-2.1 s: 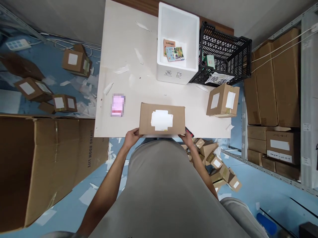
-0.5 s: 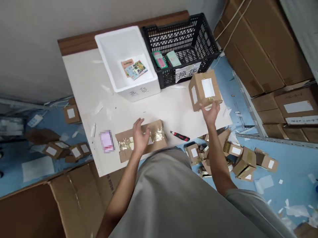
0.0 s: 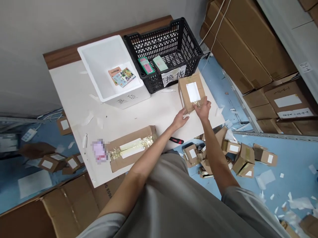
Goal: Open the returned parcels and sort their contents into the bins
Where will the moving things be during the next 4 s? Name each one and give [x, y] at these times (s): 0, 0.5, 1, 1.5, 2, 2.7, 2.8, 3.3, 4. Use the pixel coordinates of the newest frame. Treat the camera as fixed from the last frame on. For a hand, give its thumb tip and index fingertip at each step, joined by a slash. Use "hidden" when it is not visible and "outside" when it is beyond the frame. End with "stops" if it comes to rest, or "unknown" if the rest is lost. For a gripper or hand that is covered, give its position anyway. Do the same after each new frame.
long taped cardboard box: [133, 148] [133, 148] [133, 148] [135, 147] [137, 145] [138, 145] [138, 145] [138, 144] [141, 144]
small square cardboard box with white labels: [192, 93] [170, 99] stops
red and black utility knife: [176, 140] [176, 140] [170, 139] [165, 137] [110, 164] [104, 165] [103, 164] [105, 161] [153, 142]
right hand: [193, 105]/[205, 96] [175, 111]/[185, 100] [172, 141]/[174, 134] [168, 136]/[170, 130] [123, 158]/[126, 152] [115, 159]/[122, 154] [115, 159]/[122, 154] [116, 155]/[124, 151] [160, 139]/[164, 138]

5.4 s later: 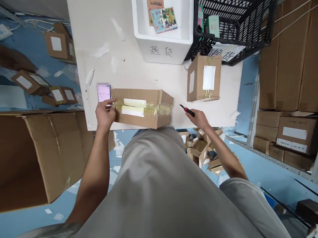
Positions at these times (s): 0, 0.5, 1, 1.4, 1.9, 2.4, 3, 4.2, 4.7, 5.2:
long taped cardboard box: [142, 108] [149, 108] [157, 105] [153, 102] [154, 101] [153, 101] [154, 99] [147, 99] stops
red and black utility knife: [188, 111] [181, 112] [179, 100] [167, 101] [139, 111] [139, 120] [138, 110] [176, 112] [173, 101] [173, 113]
left hand: [112, 107]/[114, 100] [125, 109]/[123, 102] [137, 100]/[137, 97] [137, 96]/[136, 86] [136, 95]/[136, 86] [135, 93]/[135, 86] [134, 92]/[134, 87] [171, 99]/[173, 88] [168, 98]/[172, 86] [168, 100]/[173, 87]
right hand: [187, 113]/[188, 116] [174, 107]/[175, 108] [175, 100]/[180, 101] [157, 104]/[165, 95] [136, 114]/[140, 106] [137, 124]/[141, 121] [139, 116]/[141, 108] [176, 115]/[175, 110] [172, 106]/[175, 97] [173, 119]/[176, 115]

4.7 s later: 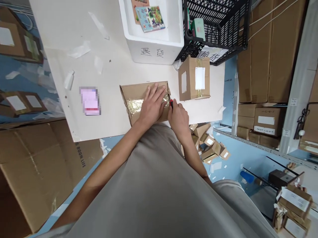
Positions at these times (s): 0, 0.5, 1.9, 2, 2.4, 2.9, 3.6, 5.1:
long taped cardboard box: [145, 103] [146, 105] [120, 111] [131, 110] [156, 107] [154, 107] [154, 107] [148, 107]
red and black utility knife: [171, 103] [173, 114] hidden hidden [183, 108] [144, 112] [138, 111] [173, 108]
left hand: [168, 101]/[170, 89] [167, 102]/[171, 90] [94, 120]/[99, 109] [109, 119]/[108, 107] [138, 113]/[133, 103] [137, 113]/[136, 104] [136, 112]/[136, 103] [127, 110]/[123, 105]
right hand: [172, 108]/[173, 98] [174, 120]/[175, 116] unknown

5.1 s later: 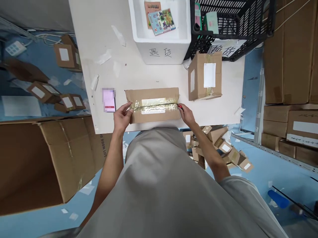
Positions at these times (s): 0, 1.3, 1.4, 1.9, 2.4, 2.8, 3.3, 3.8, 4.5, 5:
long taped cardboard box: [154, 106] [155, 107] [154, 108] [152, 109] [151, 110] [151, 111] [156, 109] [152, 108] [147, 105] [146, 106]
red and black utility knife: [180, 107] [175, 105] [174, 106] [143, 119] [132, 119] [134, 123] [135, 130] [176, 116] [175, 110] [174, 109]
right hand: [180, 107]/[177, 105] [173, 105]/[174, 97] [171, 106]/[173, 98] [140, 120]/[142, 108] [132, 124]/[136, 117] [132, 128]/[137, 124] [132, 137]/[129, 130] [174, 118]/[172, 111] [175, 112]/[173, 103] [174, 110]/[172, 103]

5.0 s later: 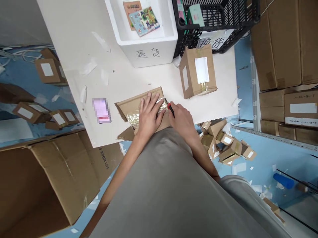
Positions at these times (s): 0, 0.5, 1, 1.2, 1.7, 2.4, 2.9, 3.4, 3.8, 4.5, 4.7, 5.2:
long taped cardboard box: [142, 111] [142, 112] [146, 115] [146, 114] [148, 116] [148, 116] [161, 109] [149, 109] [142, 112] [144, 108] [143, 105] [144, 105]
red and black utility knife: [171, 110] [170, 110] [175, 115] [178, 120] [192, 125] [175, 112] hidden hidden hidden [186, 115] stops
left hand: [164, 110]/[165, 100] [164, 110]/[164, 100] [164, 111]/[165, 99] [165, 112]/[166, 100] [164, 112]/[165, 101] [102, 125]/[114, 124] [129, 113]/[139, 116] [124, 112]/[126, 111] [117, 120]/[117, 118] [131, 134]/[126, 124] [130, 133]/[128, 125] [133, 121]/[133, 114]
right hand: [171, 112]/[169, 104] [171, 112]/[169, 104] [177, 120]/[176, 112] [181, 125]/[180, 121] [189, 127]/[185, 120] [169, 113]/[169, 102] [179, 109]/[178, 100] unknown

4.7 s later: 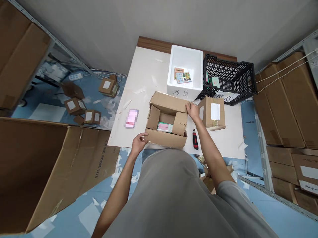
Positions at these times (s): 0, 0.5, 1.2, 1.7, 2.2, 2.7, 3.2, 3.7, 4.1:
green and pink product box: [165, 127] [165, 127] [165, 127] [176, 127] [174, 122] [187, 110] [185, 115] [179, 122] [175, 115]
left hand: [147, 141]/[148, 134] [155, 131]/[157, 126] [162, 129]/[165, 126] [167, 130]/[171, 127] [168, 132]/[172, 126] [179, 117]/[177, 109] [181, 107]/[175, 103] [173, 106]/[177, 106] [176, 104]/[171, 100]
right hand: [185, 103]/[187, 106] [169, 119]/[169, 119] [181, 140]/[181, 133] [179, 143]/[179, 136] [180, 143]/[179, 136] [177, 131]/[183, 125] [175, 124]/[184, 115] [183, 127]/[179, 122] [176, 128]/[187, 115]

